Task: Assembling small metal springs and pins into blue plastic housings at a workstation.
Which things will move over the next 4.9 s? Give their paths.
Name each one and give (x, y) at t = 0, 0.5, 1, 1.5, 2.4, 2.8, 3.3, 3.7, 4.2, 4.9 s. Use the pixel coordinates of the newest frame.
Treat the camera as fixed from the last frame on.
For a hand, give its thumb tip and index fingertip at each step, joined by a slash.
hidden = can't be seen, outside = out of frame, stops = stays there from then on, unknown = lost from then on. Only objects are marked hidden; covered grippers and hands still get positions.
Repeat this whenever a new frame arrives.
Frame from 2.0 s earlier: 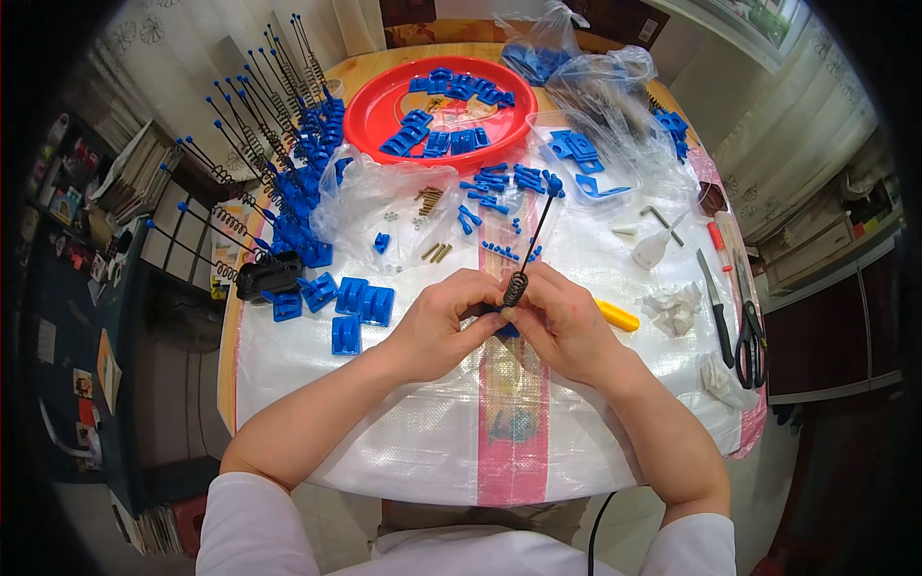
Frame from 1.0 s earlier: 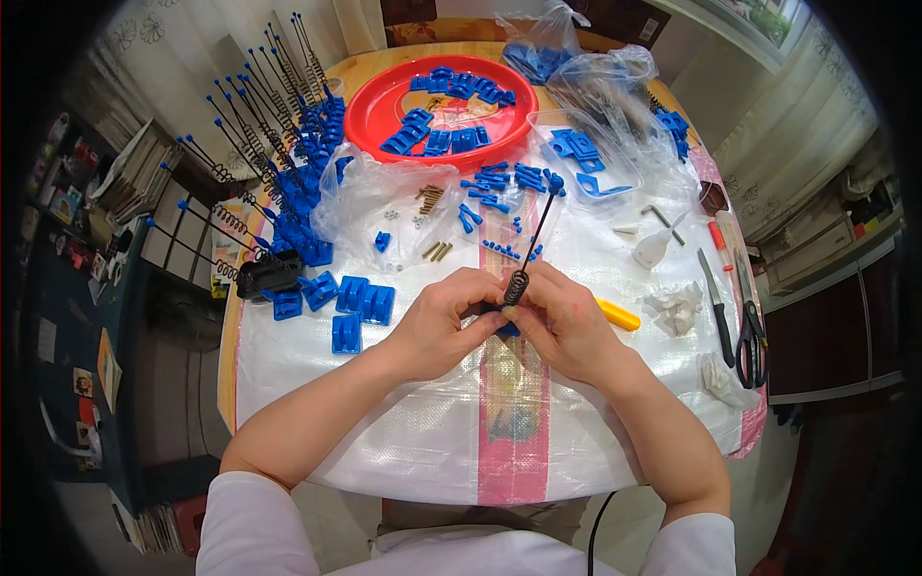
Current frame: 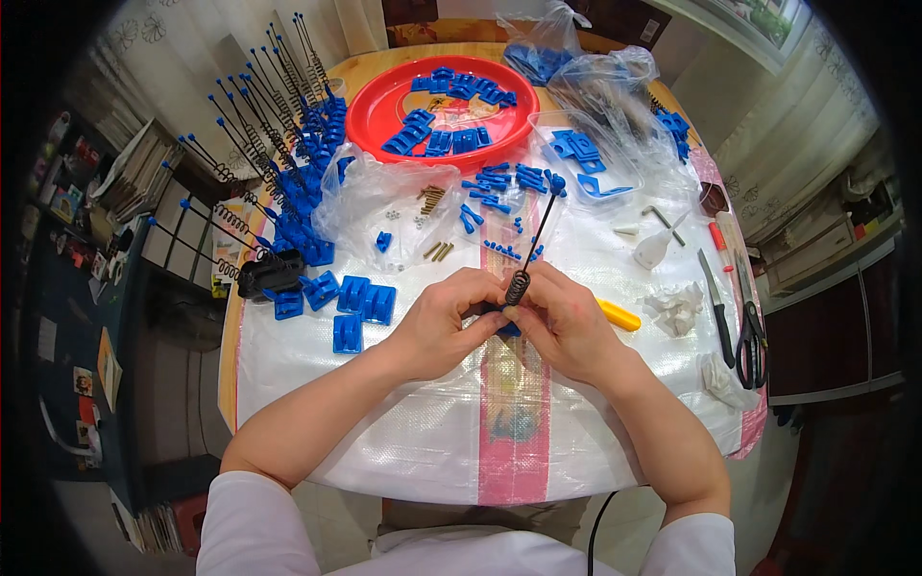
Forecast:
black spring rod with blue plastic base: (517, 289) (518, 289) (518, 289) (517, 289) (517, 289) (517, 289) (518, 290) (518, 289) (521, 270) (527, 250)
right hand: (518, 311)/(507, 293) (518, 312)/(506, 292) (516, 314)/(511, 297) (516, 314)/(514, 298) (514, 315)/(514, 298) (515, 315)/(512, 298) (514, 314)/(512, 298) (517, 313)/(509, 294) (520, 305)/(514, 290) (524, 290)/(511, 288)

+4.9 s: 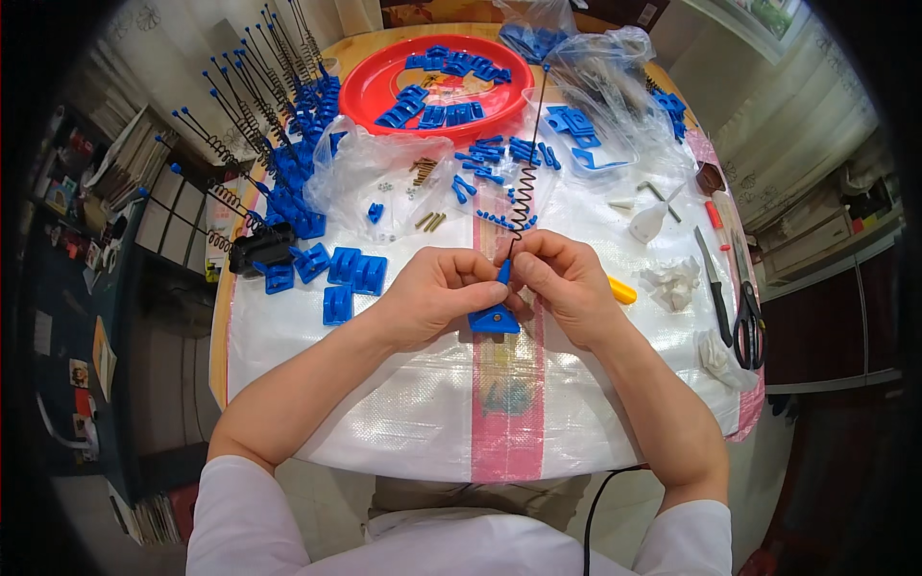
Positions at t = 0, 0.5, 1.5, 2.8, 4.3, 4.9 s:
black spring rod with blue plastic base: (520, 217) (531, 216) (529, 215) (530, 214) (539, 219) (539, 224)
left hand: (501, 291)/(507, 288) (497, 275)/(508, 283) stops

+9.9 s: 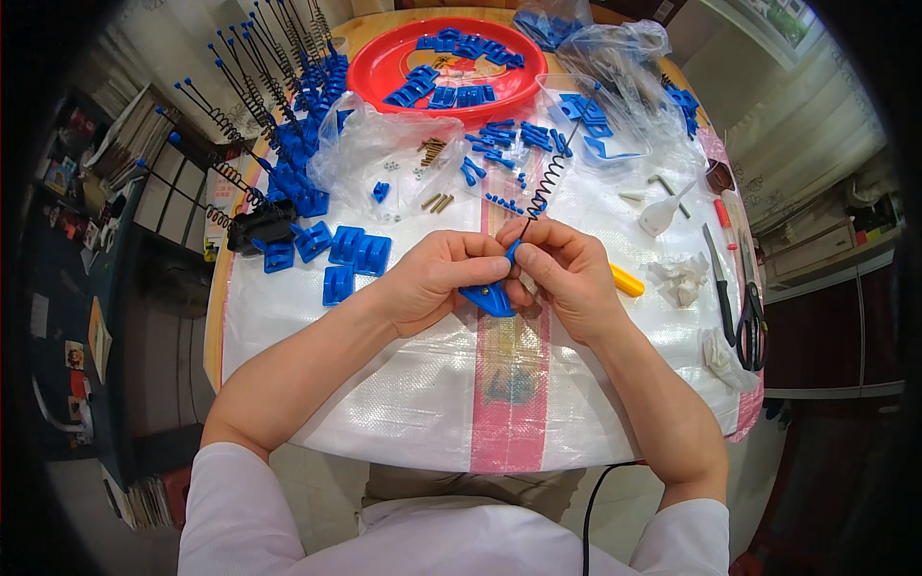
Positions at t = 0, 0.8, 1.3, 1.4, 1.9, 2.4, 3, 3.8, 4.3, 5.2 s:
left hand: (501, 262)/(518, 270) (501, 260)/(515, 275) (500, 258)/(514, 268) (501, 258)/(515, 268) (501, 256)/(517, 268) (501, 258)/(516, 264) (501, 260)/(514, 265) (498, 259)/(501, 259) (488, 239)/(486, 231) (479, 231)/(472, 221)
right hand: (520, 251)/(507, 246) (524, 246)/(508, 239) (522, 248)/(509, 239) (522, 247)/(509, 237) (525, 244)/(510, 236) (522, 252)/(510, 247) (520, 246)/(509, 238) (569, 210)/(550, 189) (588, 197)/(571, 178) (694, 164)/(680, 156)

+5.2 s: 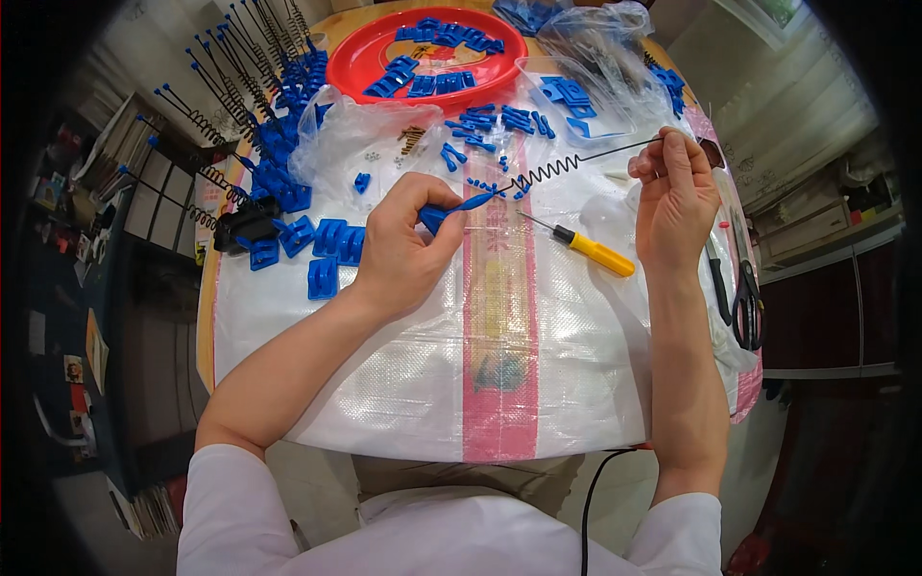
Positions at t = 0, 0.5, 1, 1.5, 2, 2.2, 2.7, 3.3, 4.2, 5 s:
black spring rod with blue plastic base: (534, 177) (533, 179) (534, 179) (532, 178) (521, 156) (505, 146) (493, 137) (472, 151) (520, 181) (517, 179)
left hand: (460, 216)/(452, 207) (456, 216)/(454, 207) (457, 217)/(455, 209) (456, 219)/(455, 208) (463, 212)/(463, 202) (462, 203)/(472, 202) (468, 211)/(488, 220) (472, 224)/(483, 224) (487, 245)/(505, 262) (488, 244)/(508, 253)
right hand: (678, 139)/(664, 131) (678, 141)/(664, 132) (678, 140)/(666, 133) (677, 142)/(664, 130) (587, 163)/(565, 150) (566, 175)/(547, 162) (534, 200)/(519, 187) (560, 186)/(555, 187) (512, 218)/(497, 219) (507, 225)/(490, 229)

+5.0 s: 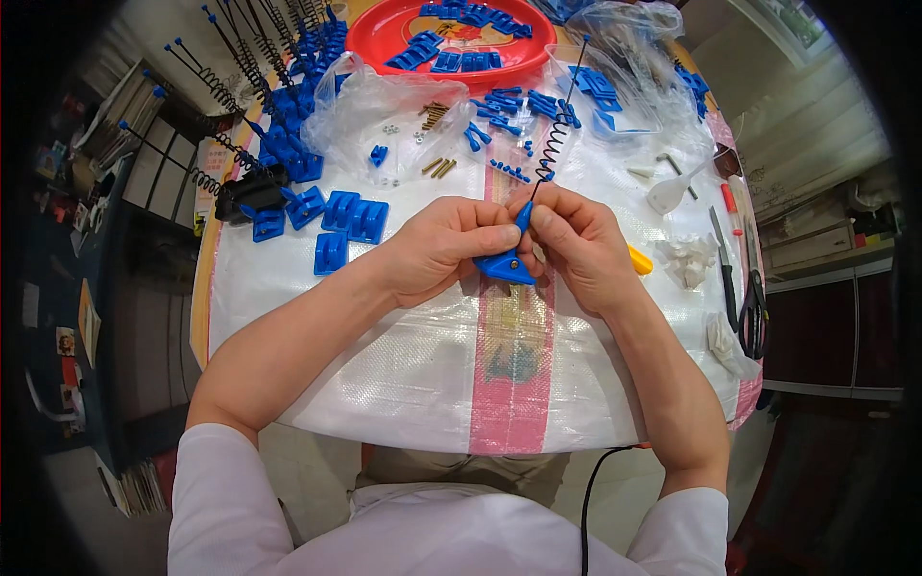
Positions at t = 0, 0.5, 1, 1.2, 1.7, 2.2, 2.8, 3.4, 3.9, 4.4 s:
black spring rod with blue plastic base: (547, 164) (551, 167) (554, 170) (560, 172) (555, 165) (549, 165) (600, 151) (566, 159) (499, 189) (406, 192)
left hand: (513, 229)/(531, 240) (514, 243)/(520, 243) (518, 246)/(518, 244) (520, 248)/(521, 242) (514, 233)/(539, 243) (518, 238)/(535, 242) (503, 206)/(515, 177) (509, 163)/(508, 145) (487, 154)/(506, 160) (365, 171)/(399, 155)
right hand: (533, 211)/(515, 214) (528, 231)/(515, 214) (527, 232)/(517, 216) (533, 225)/(515, 214) (543, 206)/(516, 212) (543, 203)/(511, 202) (586, 171)/(557, 164) (565, 186)/(536, 184) (526, 212)/(495, 222) (530, 230)/(482, 233)

